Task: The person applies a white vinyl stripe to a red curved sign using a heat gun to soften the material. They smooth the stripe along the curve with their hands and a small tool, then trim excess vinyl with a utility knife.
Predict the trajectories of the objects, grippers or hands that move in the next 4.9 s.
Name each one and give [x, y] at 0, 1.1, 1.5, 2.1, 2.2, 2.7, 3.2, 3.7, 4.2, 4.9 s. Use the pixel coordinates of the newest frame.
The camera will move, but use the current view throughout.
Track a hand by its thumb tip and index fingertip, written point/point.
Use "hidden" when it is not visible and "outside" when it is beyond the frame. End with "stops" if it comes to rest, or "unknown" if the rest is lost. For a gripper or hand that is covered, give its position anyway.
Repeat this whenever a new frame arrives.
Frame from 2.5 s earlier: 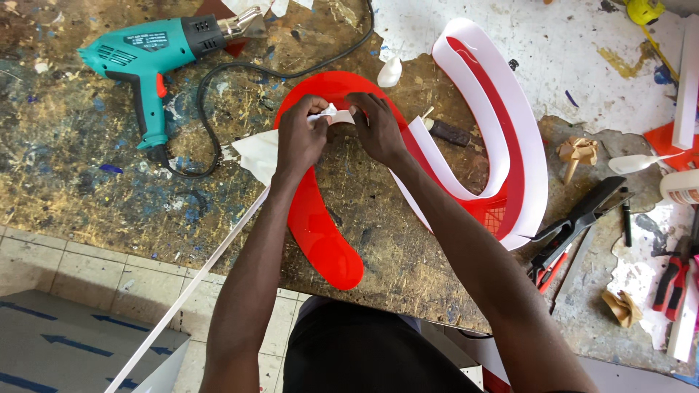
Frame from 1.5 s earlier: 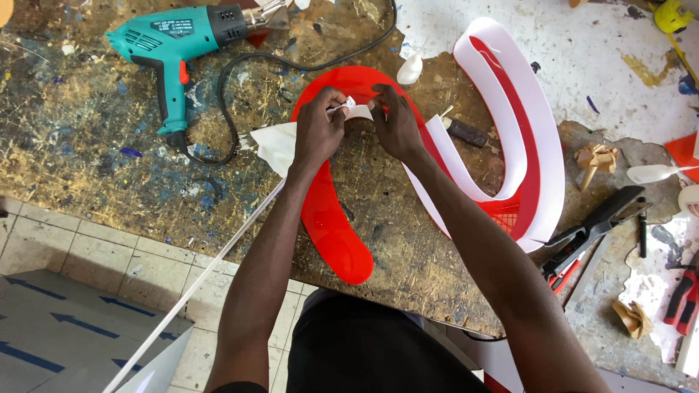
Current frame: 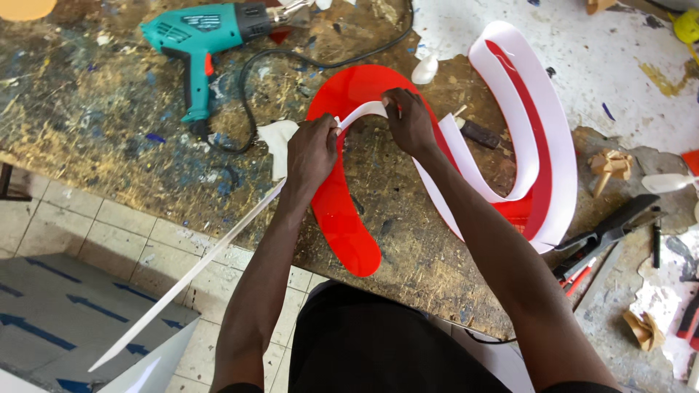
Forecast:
teal heat gun: [201, 33] [201, 33] [201, 33] [201, 33] [201, 33] [201, 33] [200, 32] [210, 24] outside [213, 76]
long white plastic strip: [295, 171] [313, 157] stops
crumpled white cloth: [282, 142] [388, 122] [543, 129] [486, 155] stops
left hand: [338, 133]/[338, 132] [386, 112]/[381, 104] [410, 146]/[413, 140] [406, 213]/[407, 206] [402, 223]/[404, 216] [311, 186]/[312, 174] [202, 82]/[155, 57] [218, 65]/[198, 71] [262, 87]/[240, 69] [207, 126]/[195, 112]
right hand: [381, 96]/[378, 93] [364, 179]/[369, 122] [542, 148]/[540, 135] [511, 192]/[520, 194] [508, 198]/[524, 219] [406, 190]/[429, 207] [361, 187]/[371, 211] [342, 208]/[350, 214] [369, 226]/[370, 218] [376, 209]/[375, 208]

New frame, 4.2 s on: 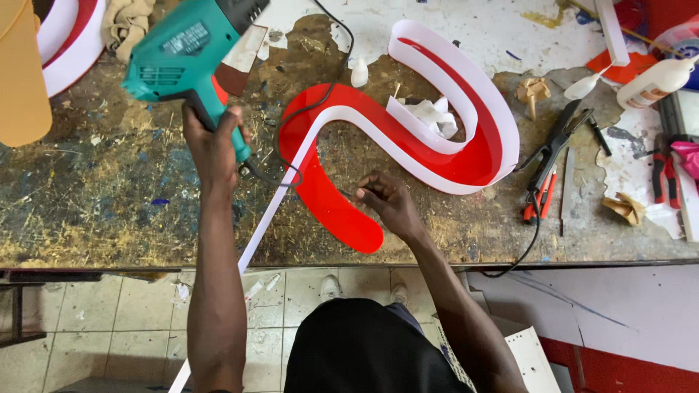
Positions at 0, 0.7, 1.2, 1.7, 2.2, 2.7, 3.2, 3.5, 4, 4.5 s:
teal heat gun: [191, 52] [192, 132] [192, 125] [182, 121] [189, 119] [191, 136] [193, 132] [194, 128] [194, 120] [199, 129]
left hand: [237, 106]/[217, 100] [201, 169]/[188, 164] [197, 146]/[165, 144] [192, 148]/[170, 145] [190, 154]/[173, 151] [170, 136]/[175, 150] [165, 162]/[161, 124] [189, 122]/[151, 98] [160, 98]/[149, 89] [165, 111]/[149, 100]
right hand: [358, 192]/[357, 187] [362, 188]/[361, 188] [349, 166]/[348, 171] [350, 165]/[349, 169] [348, 164]/[346, 167] [252, 194]/[243, 178] [166, 161]/[144, 154] [152, 177]/[143, 145] [287, 201]/[288, 179] [277, 218]/[280, 200]

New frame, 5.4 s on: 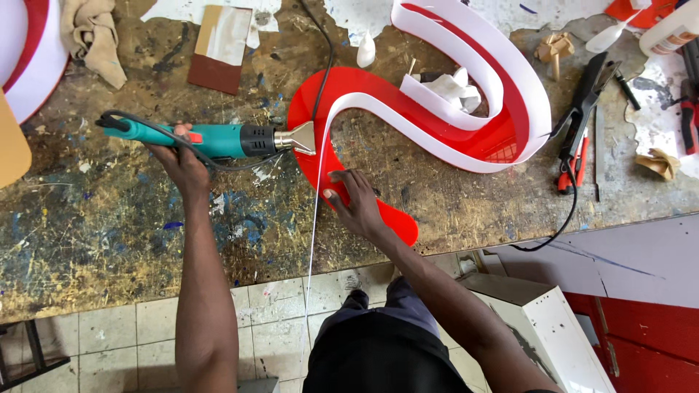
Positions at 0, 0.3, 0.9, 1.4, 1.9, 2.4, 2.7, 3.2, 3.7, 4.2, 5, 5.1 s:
teal heat gun: [213, 141] [212, 142] [214, 144] [211, 144] [212, 145] [210, 145] [212, 145] [213, 157] [218, 158] [217, 153] [215, 141] [213, 140]
long white plastic strip: [321, 162] [320, 165] [320, 168] [320, 167] [319, 169] [319, 168] [320, 169] [321, 176] [338, 178] [343, 169] [341, 156] [341, 155]
left hand: [176, 123]/[137, 112] [177, 129]/[147, 115] [177, 124]/[127, 113] [177, 125]/[126, 113] [176, 126]/[129, 113] [179, 128]/[131, 117] [181, 127]/[135, 115] [182, 137]/[154, 122] [186, 132]/[132, 120] [184, 123]/[127, 116] [177, 131]/[165, 123] [173, 130]/[169, 125]
right hand: [327, 196]/[330, 184] [323, 199]/[328, 182] [323, 199]/[326, 185] [327, 195]/[324, 187] [326, 196]/[324, 188] [321, 201]/[328, 189] [321, 203]/[333, 190] [305, 249]/[330, 197] [353, 234]/[351, 223] [377, 232]/[368, 201] [397, 225]/[376, 197] [400, 227]/[376, 196]

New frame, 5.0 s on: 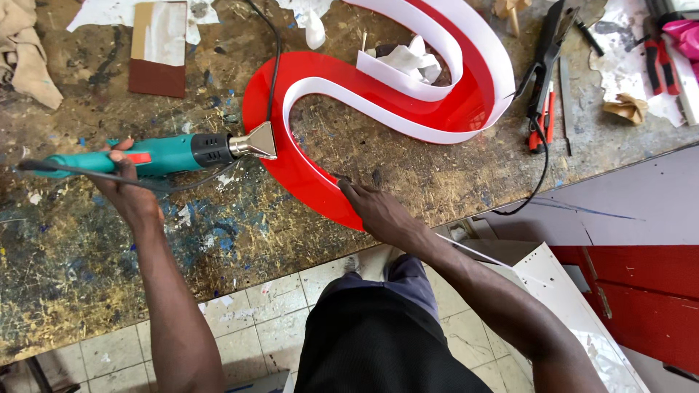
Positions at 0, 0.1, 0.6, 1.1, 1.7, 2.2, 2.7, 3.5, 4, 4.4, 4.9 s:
teal heat gun: [159, 156] [158, 156] [155, 155] [159, 153] [164, 152] [166, 151] [170, 152] [170, 152] [162, 152] [105, 146] [114, 135]
left hand: [111, 154]/[100, 145] [108, 153]/[107, 147] [113, 157]/[109, 152] [118, 155]/[116, 151] [127, 156]/[122, 147] [131, 159]/[128, 146] [132, 154]/[132, 147] [135, 154]/[133, 144] [121, 155]/[122, 146] [52, 133]/outside [76, 129]/[45, 137]
right hand: [368, 215]/[343, 190] [372, 216]/[343, 189] [378, 218]/[346, 186] [377, 217]/[347, 187] [373, 213]/[347, 188] [374, 218]/[347, 188] [375, 216]/[346, 189] [379, 217]/[348, 191] [383, 214]/[349, 188] [384, 208]/[349, 183] [376, 204]/[351, 184]

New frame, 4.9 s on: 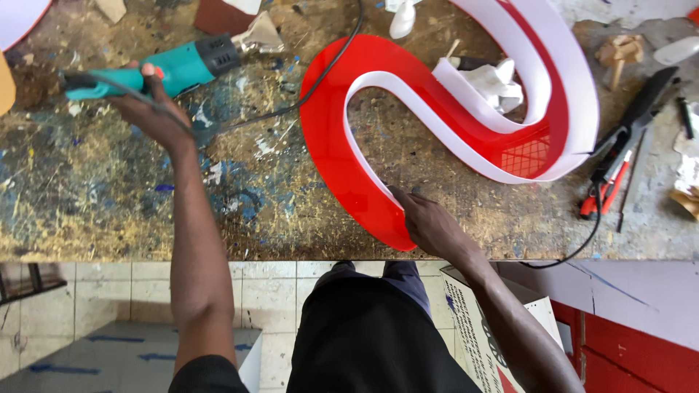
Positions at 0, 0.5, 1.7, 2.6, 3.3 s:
teal heat gun: [173, 72] [172, 69] [178, 63] [203, 74] [203, 74]
small white glue bottle: [403, 20] [403, 20] [403, 20] [403, 20] [352, 35]
left hand: [139, 59]/[105, 57] [155, 57]/[88, 68] [166, 63]/[126, 71] [397, 60]/[392, 42] [379, 44]/[369, 45]

